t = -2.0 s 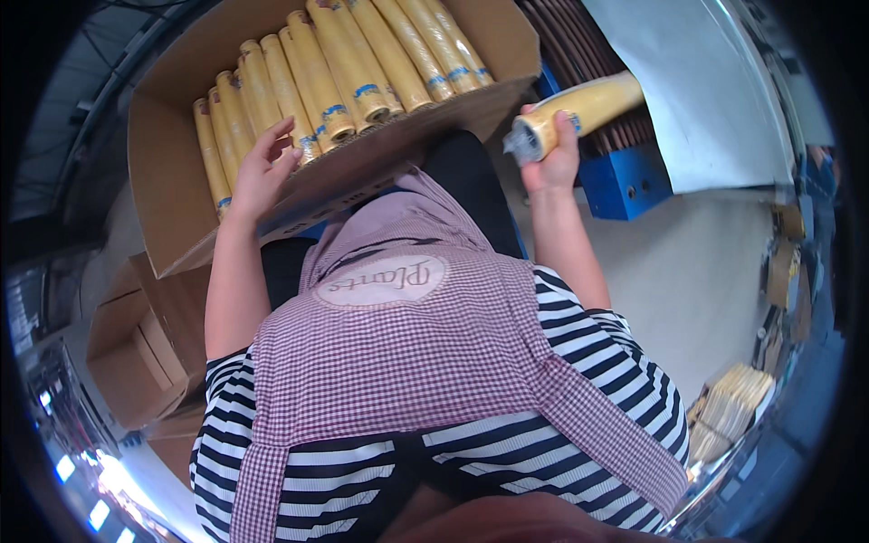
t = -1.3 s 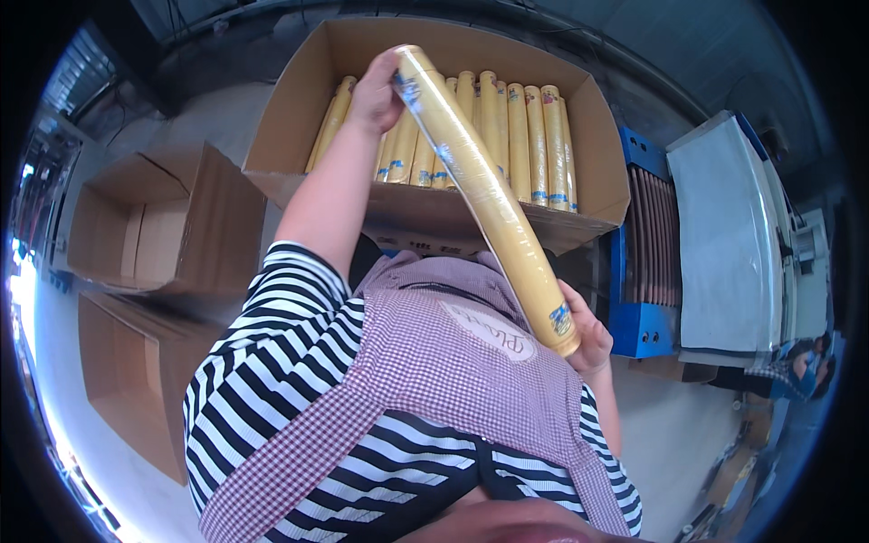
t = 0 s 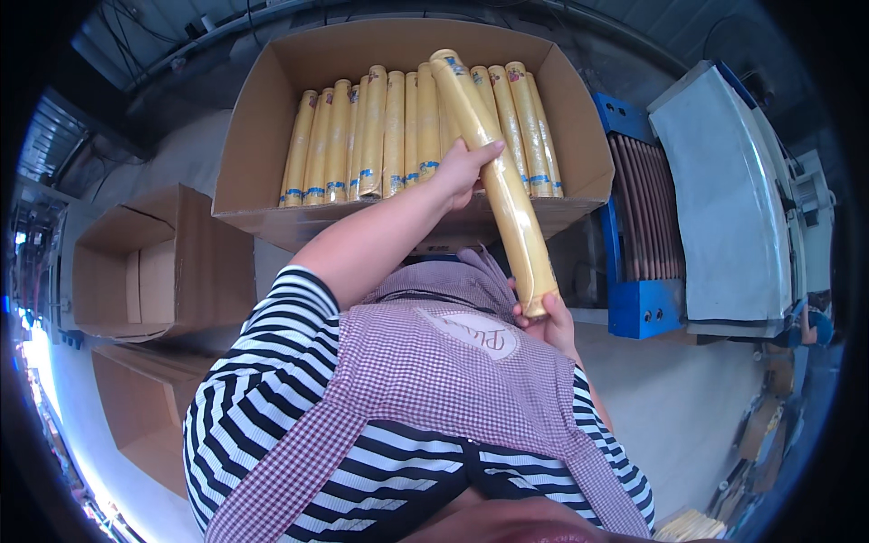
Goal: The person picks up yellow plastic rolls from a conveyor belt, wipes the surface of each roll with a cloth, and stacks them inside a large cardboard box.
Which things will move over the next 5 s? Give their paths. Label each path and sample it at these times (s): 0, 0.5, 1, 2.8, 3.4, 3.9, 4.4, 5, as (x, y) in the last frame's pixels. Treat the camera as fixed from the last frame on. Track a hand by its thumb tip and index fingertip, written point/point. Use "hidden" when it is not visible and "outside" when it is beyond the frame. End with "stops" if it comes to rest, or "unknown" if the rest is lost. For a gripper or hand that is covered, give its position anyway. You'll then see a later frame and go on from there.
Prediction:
yellow plastic-wrapped roll: (500, 176) (373, 125) (373, 135) stops
yellow plastic-wrapped roll: hidden (665, 223) (665, 223) (469, 190) (439, 191) (453, 209) (532, 113) (505, 128)
left hand: (503, 146)/(492, 143) (390, 185)/(375, 170) (316, 196)/(315, 197) (365, 72)/(377, 68) (309, 100)/(317, 105) (379, 97)/(361, 94) (404, 197)/(400, 188) (409, 203)/(401, 207)
right hand: (552, 293)/(529, 267) (526, 232)/(522, 225) (536, 263)/(536, 257) (547, 317)/(505, 290) (570, 251)/(543, 244) (541, 319)/(504, 280) (560, 150)/(564, 144) (559, 228)/(579, 214)

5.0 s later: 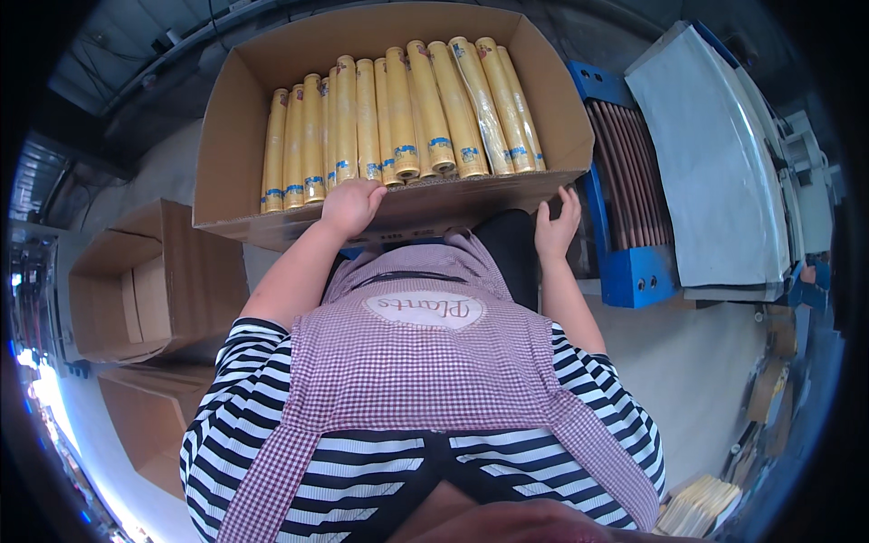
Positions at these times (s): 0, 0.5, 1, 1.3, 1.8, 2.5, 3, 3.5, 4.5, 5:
yellow plastic-wrapped roll: hidden hidden hidden hidden (641, 198) (641, 198) (639, 200) (471, 176) (513, 124) (402, 104)
left hand: (384, 189)/(378, 194) (390, 223)/(380, 211) (385, 252)/(387, 224) (384, 247)/(386, 217) (383, 251)/(387, 221) (380, 248)/(380, 216) (375, 247)/(377, 214) (352, 97)/(369, 83) (367, 176)/(359, 175) (372, 212)/(371, 213)
right hand: (542, 203)/(562, 188) (518, 247)/(530, 233) stops

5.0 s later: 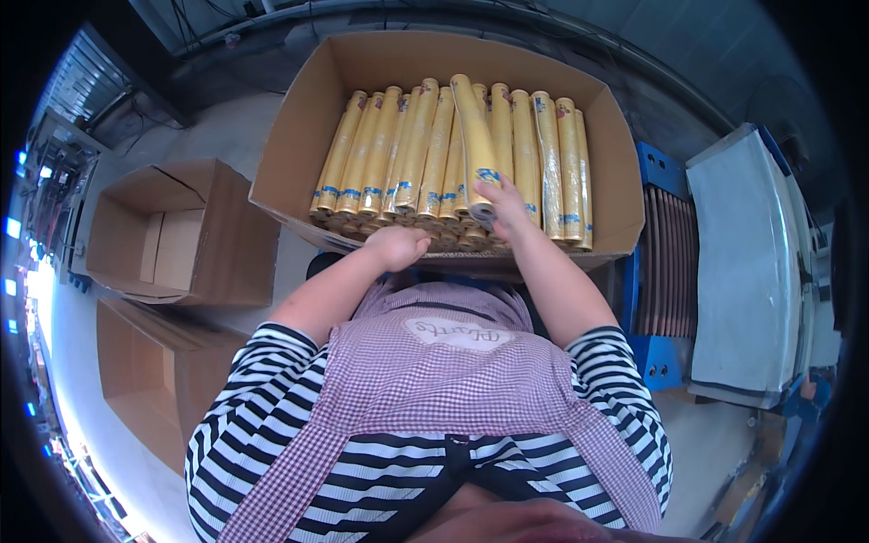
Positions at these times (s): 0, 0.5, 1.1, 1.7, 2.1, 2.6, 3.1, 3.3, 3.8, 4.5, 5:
yellow plastic-wrapped roll: (477, 145) (501, 152) stops
yellow plastic-wrapped roll: hidden hidden hidden hidden (679, 314) (679, 314) (679, 314) (674, 314) (601, 265) (462, 271) (499, 138)
left hand: (426, 243)/(423, 243) (429, 238)/(426, 237) (427, 241)/(425, 239) (427, 241)/(425, 239) (426, 238)/(424, 237) (421, 233)/(419, 231) (422, 227)/(422, 226) (424, 228)/(422, 225) (436, 200)/(438, 192) (393, 163)/(391, 159) (409, 213)/(401, 214)
right hand: (475, 183)/(481, 173) (482, 230)/(491, 212) (535, 266)/(548, 248) (535, 272)/(548, 248) (535, 272)/(549, 245) (564, 267)/(582, 259) (669, 322)/(642, 300) (673, 299)/(657, 286) (562, 397)/(557, 352) (545, 376)/(535, 330) (526, 184)/(511, 187)

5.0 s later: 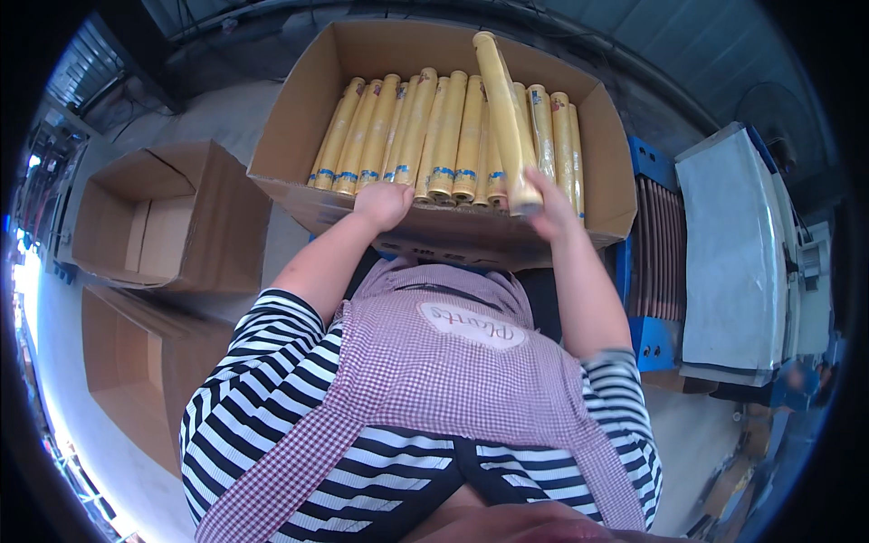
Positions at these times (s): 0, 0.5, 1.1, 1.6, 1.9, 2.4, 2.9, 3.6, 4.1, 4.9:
yellow plastic-wrapped roll: (506, 122) (482, 142) (480, 142) (481, 130) stops
yellow plastic-wrapped roll: hidden hidden hidden hidden hidden hidden hidden (671, 264) (671, 264) (642, 262)
left hand: (412, 193)/(403, 194) (413, 194)/(405, 202) (406, 236)/(397, 246) (406, 235)/(396, 244) (407, 228)/(398, 236) (409, 219)/(398, 229) (409, 211)/(399, 220) (405, 201)/(393, 211) (404, 197)/(392, 202) (402, 198)/(391, 203)
right hand: (530, 168)/(513, 171) (505, 222)/(515, 215) (472, 238)/(473, 235) (471, 217)/(476, 200) (476, 205)/(479, 195) (556, 302)/(572, 290) (557, 290)/(573, 283) (554, 290)/(569, 284) (641, 275)/(625, 270) (610, 263)/(602, 256)

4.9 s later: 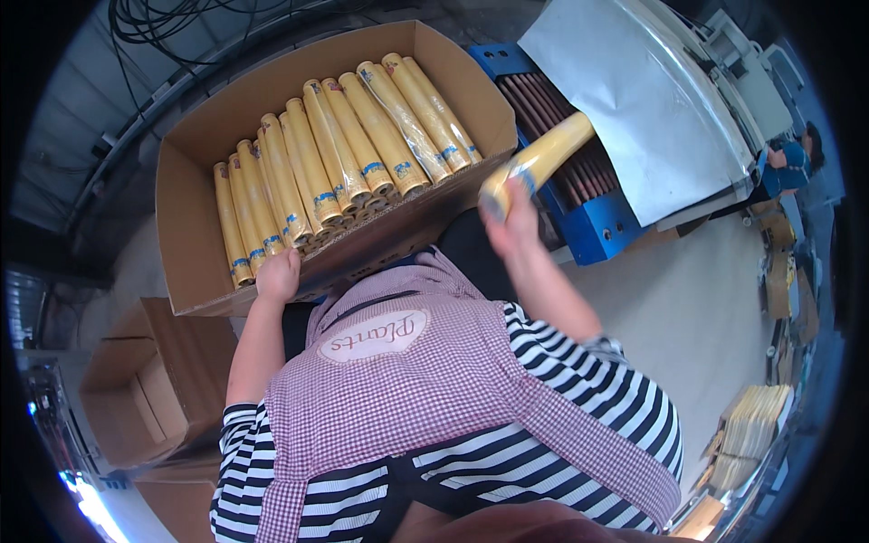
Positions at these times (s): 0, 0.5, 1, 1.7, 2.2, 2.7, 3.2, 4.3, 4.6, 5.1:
yellow plastic-wrapped roll: (542, 160) (338, 220) (332, 247) (295, 170) (283, 175) stops
left hand: (295, 249)/(293, 257) (226, 163)/(230, 154) (209, 206)/(216, 196) (265, 239)/(258, 236) (272, 267)/(273, 267) (280, 268)/(280, 269) (292, 290)/(294, 292) (269, 260)/(272, 260) (267, 256)/(270, 254) (264, 251)/(266, 248)
right hand: (514, 179)/(503, 178) (478, 302)/(442, 275) (478, 280)/(435, 275) (348, 207)/(334, 215) (318, 205)/(324, 205) (371, 217)/(374, 205) (432, 230)/(430, 209) (464, 207)/(470, 192) (539, 192)/(528, 190) (576, 154)/(567, 151)

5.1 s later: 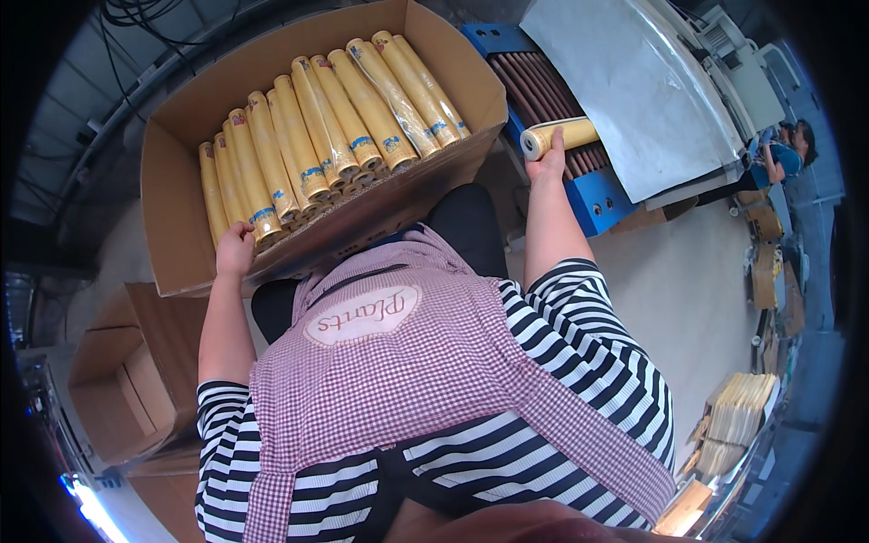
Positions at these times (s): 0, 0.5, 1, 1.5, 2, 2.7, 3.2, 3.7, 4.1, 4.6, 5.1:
yellow plastic-wrapped roll: (563, 136) (439, 144) (340, 151) (319, 193) (336, 204) (277, 146) stops
left hand: (248, 232)/(250, 229) (252, 230)/(252, 228) (235, 208)/(232, 202) (199, 165)/(208, 155) (201, 175)/(214, 166) (254, 236)/(255, 238) (255, 240)/(256, 240) (259, 250)/(255, 250) (265, 242)/(257, 250) (267, 250)/(262, 260) (263, 250)/(259, 257)
right hand: (560, 129)/(551, 126) (463, 228)/(445, 216) (424, 214)/(403, 201) (465, 261)/(431, 238) (476, 249)/(431, 241) (301, 153)/(318, 146) (392, 172)/(397, 150) (415, 189)/(415, 169) (417, 191)/(416, 172) (411, 169)/(418, 168) (393, 177)/(397, 171)

